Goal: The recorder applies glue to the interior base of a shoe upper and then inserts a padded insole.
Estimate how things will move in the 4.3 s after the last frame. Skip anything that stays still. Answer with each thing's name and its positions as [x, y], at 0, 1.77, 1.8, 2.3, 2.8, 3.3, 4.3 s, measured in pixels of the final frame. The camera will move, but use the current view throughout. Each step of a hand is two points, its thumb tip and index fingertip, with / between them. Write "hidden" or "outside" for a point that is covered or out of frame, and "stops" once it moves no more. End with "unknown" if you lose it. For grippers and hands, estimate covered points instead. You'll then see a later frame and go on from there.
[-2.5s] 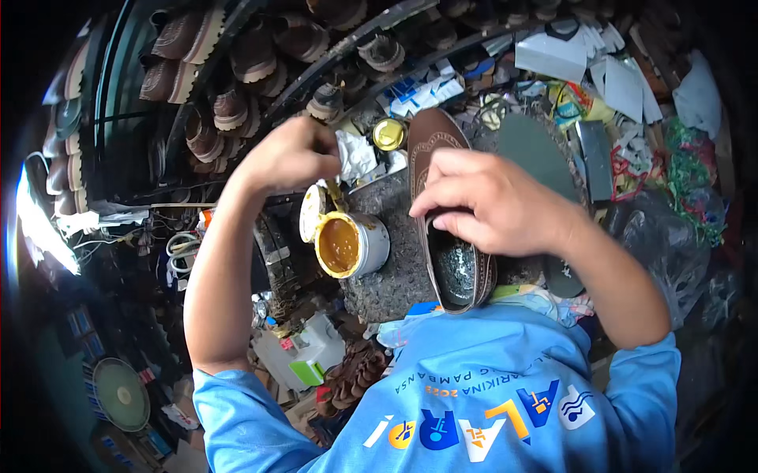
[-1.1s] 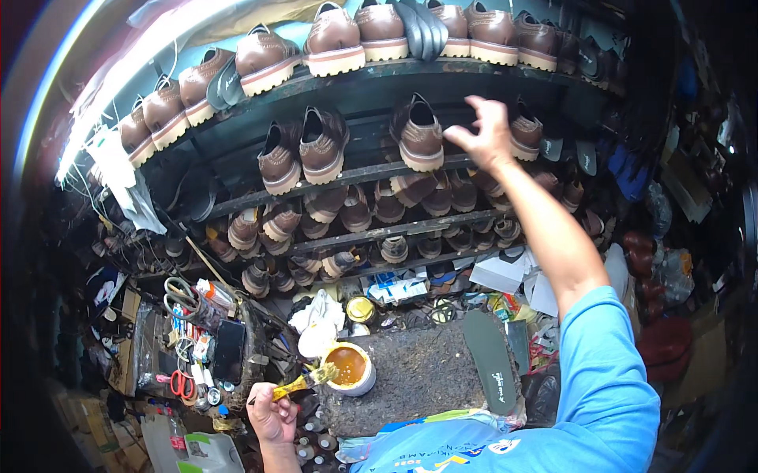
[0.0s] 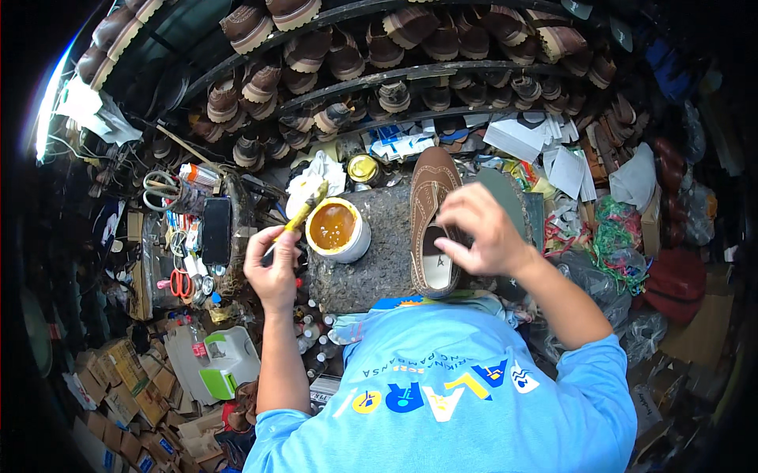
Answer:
yellow-handled glue brush: [298, 218] [323, 211] [323, 211] [323, 211] [307, 224] [277, 224] [226, 189]
left hand: [287, 234]/[283, 230] [425, 197]/[421, 189] [424, 195]/[418, 188] [360, 214]/[354, 200] [311, 247]/[294, 222] [239, 228]/[246, 217] [167, 193]/[185, 199]
right hand: [443, 245]/[449, 224] [445, 211]/[445, 189] [447, 207]/[446, 188] [455, 192]/[445, 193] [454, 203]/[441, 194] [465, 201]/[448, 188] [452, 195]/[435, 181]

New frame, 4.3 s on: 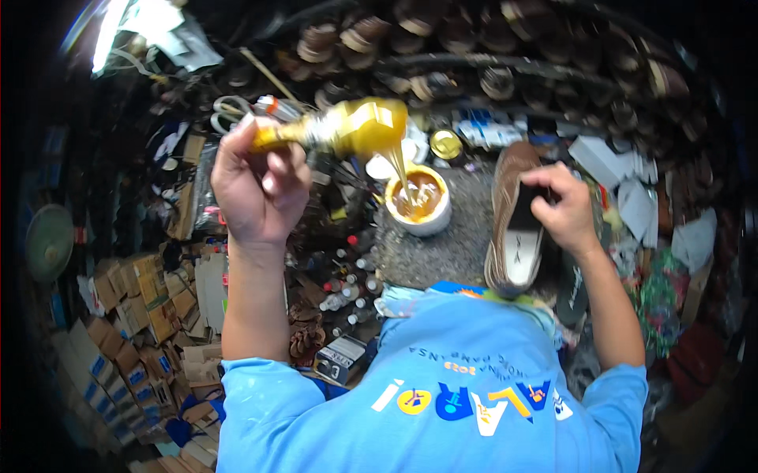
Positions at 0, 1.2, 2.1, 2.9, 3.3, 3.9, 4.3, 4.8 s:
brown leather brogue shoe: [515, 219] [515, 213] [513, 199] [515, 199] [513, 200] [529, 211] [530, 217] [522, 211]
yellow-handled glue brush: [317, 130] [522, 235] hidden hidden hidden [535, 253] [528, 249] [519, 243]
left hand: [246, 120]/[267, 130] [515, 267]/[521, 256] [520, 235]/[522, 230] [528, 235]/[512, 244] [519, 256]/[510, 261] [500, 259]/[522, 265] [497, 238]/[522, 234] [500, 278]/[516, 258]

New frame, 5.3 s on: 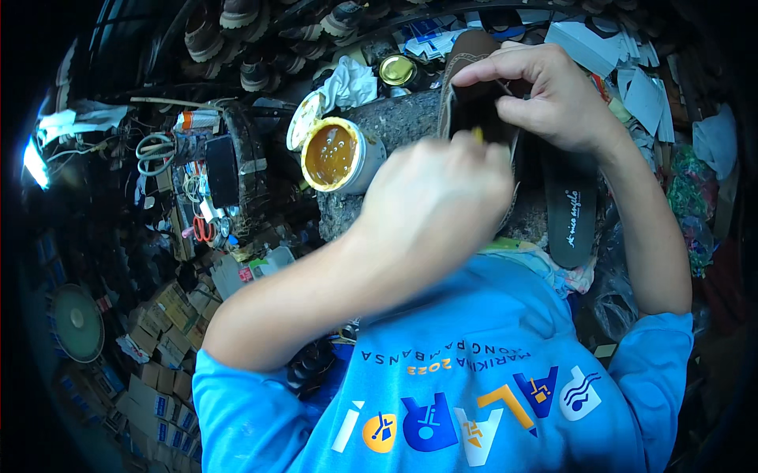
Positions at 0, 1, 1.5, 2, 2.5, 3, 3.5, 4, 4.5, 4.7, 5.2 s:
brown leather brogue shoe: [480, 122] [473, 123] [494, 124] [486, 118] [487, 139] [484, 140] [478, 113] [495, 137] [480, 129] [480, 135] [481, 129]
yellow-handled glue brush: [477, 136] [479, 151] hidden hidden hidden hidden hidden hidden [479, 140] [473, 182] [468, 135]
left hand: [469, 192]/[473, 172] [472, 200]/[471, 188] [461, 147]/[456, 145] [474, 157]/[465, 153] [482, 148]/[478, 145] [473, 179]/[474, 169] [484, 173]/[477, 171] [471, 134]/[464, 138] [477, 195]/[467, 181] [450, 243]/[454, 220] [472, 172]/[472, 152]
right hand: [511, 106]/[464, 82] [496, 108]/[453, 84] [491, 105]/[447, 81] [507, 103]/[458, 79] [534, 96]/[484, 72] [516, 97]/[487, 71] [510, 101]/[465, 81] [503, 98]/[452, 76] [502, 105]/[454, 81] [500, 106]/[455, 83] [496, 109]/[453, 85]

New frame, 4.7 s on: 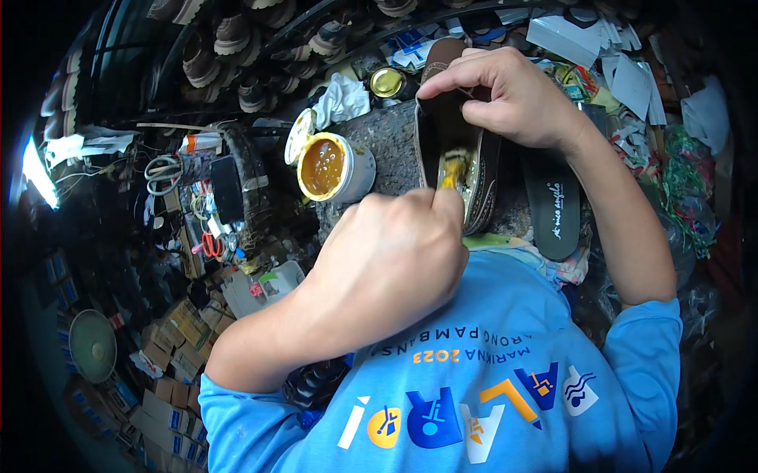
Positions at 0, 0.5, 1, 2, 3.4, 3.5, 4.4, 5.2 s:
yellow-handled glue brush: [450, 180] [443, 140] [454, 180] [431, 154] [443, 175] [444, 199] [310, 164] [319, 161]
dark green padded insole: [552, 171] [552, 171] [552, 171] [552, 171] [552, 171] [552, 171] [552, 171] [548, 155]
left hand: [433, 238]/[434, 217] [450, 171]/[448, 153] [447, 204]/[448, 186] [439, 168]/[427, 145] [446, 192]/[438, 177] [441, 220]/[435, 201] [279, 194]/[288, 188] [468, 250]/[489, 224]
right hand: [473, 107]/[429, 90] [468, 110]/[427, 93] [467, 112]/[424, 96] [468, 111]/[422, 98] [469, 114]/[424, 101] [468, 113]/[425, 101] [471, 109]/[431, 101] [548, 244]/[569, 202]

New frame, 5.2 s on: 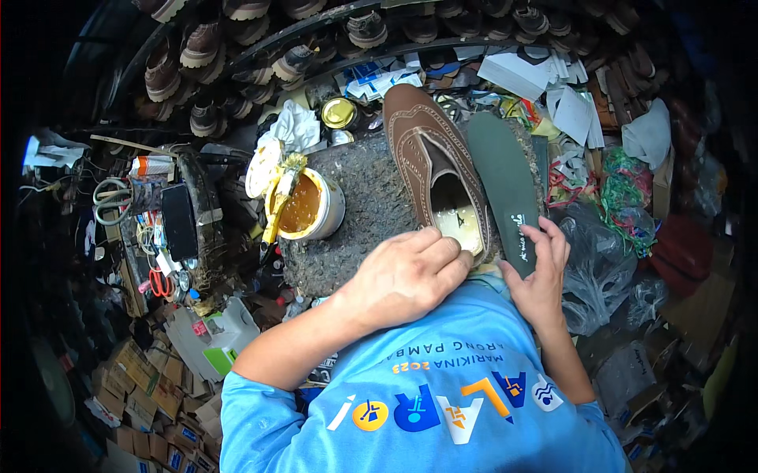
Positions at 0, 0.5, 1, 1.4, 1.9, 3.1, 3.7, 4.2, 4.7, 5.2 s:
brown leather brogue shoe: [438, 175] [472, 208] [458, 185] [486, 209] hidden hidden hidden hidden [455, 159] [424, 152]
dark green padded insole: [506, 189] [430, 184] [435, 94] [363, 110] [392, 69] [388, 108] [409, 126] [408, 111] [409, 122] [433, 215]
left hand: [446, 282]/[465, 257] [456, 231]/[470, 220] [323, 178]/[351, 98] [398, 176]/[405, 153] [464, 217]/[455, 198] [488, 232]/[474, 222] [478, 236]/[465, 234] [482, 203]/[479, 196] [405, 134]/[352, 80] [421, 219]/[422, 208]
right hand: [507, 267]/[525, 229] [538, 291]/[559, 295] [506, 248]/[520, 229] [498, 230]/[513, 206] [497, 236]/[522, 195] [488, 242]/[513, 198] [489, 245]/[520, 200] [503, 236]/[497, 230] [428, 249]/[436, 247] [416, 247]/[406, 237]

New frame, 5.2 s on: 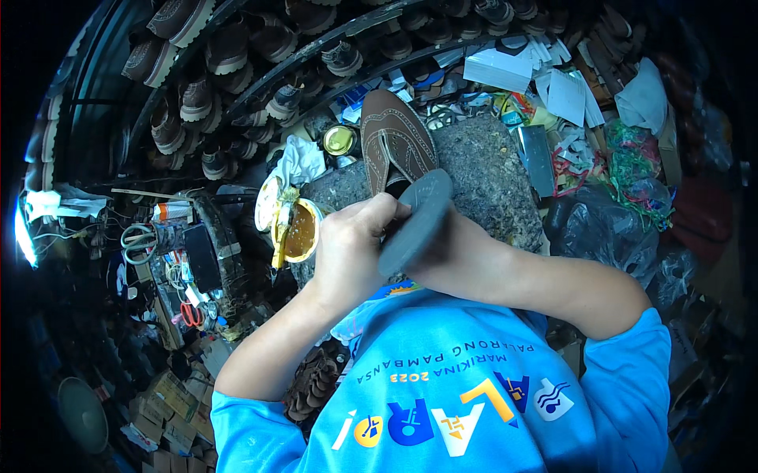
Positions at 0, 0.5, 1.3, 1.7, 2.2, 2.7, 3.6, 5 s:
dark green padded insole: [415, 222] [360, 187] [400, 196] [371, 205] [377, 180] [411, 194] [406, 202] [398, 186]
left hand: [401, 228]/[398, 218] [327, 99]/[384, 111] [379, 218]/[380, 179] [389, 226]/[346, 179] [387, 200]/[376, 158] [362, 236]/[386, 222] [383, 216]/[394, 185] [374, 164]/[373, 137]
right hand: [408, 255]/[398, 247] [412, 260]/[409, 252] [412, 257]/[407, 250] [412, 261]/[412, 254] [410, 250]/[413, 245] [417, 255]/[420, 255] [421, 259]/[422, 256] [415, 246]/[415, 241]

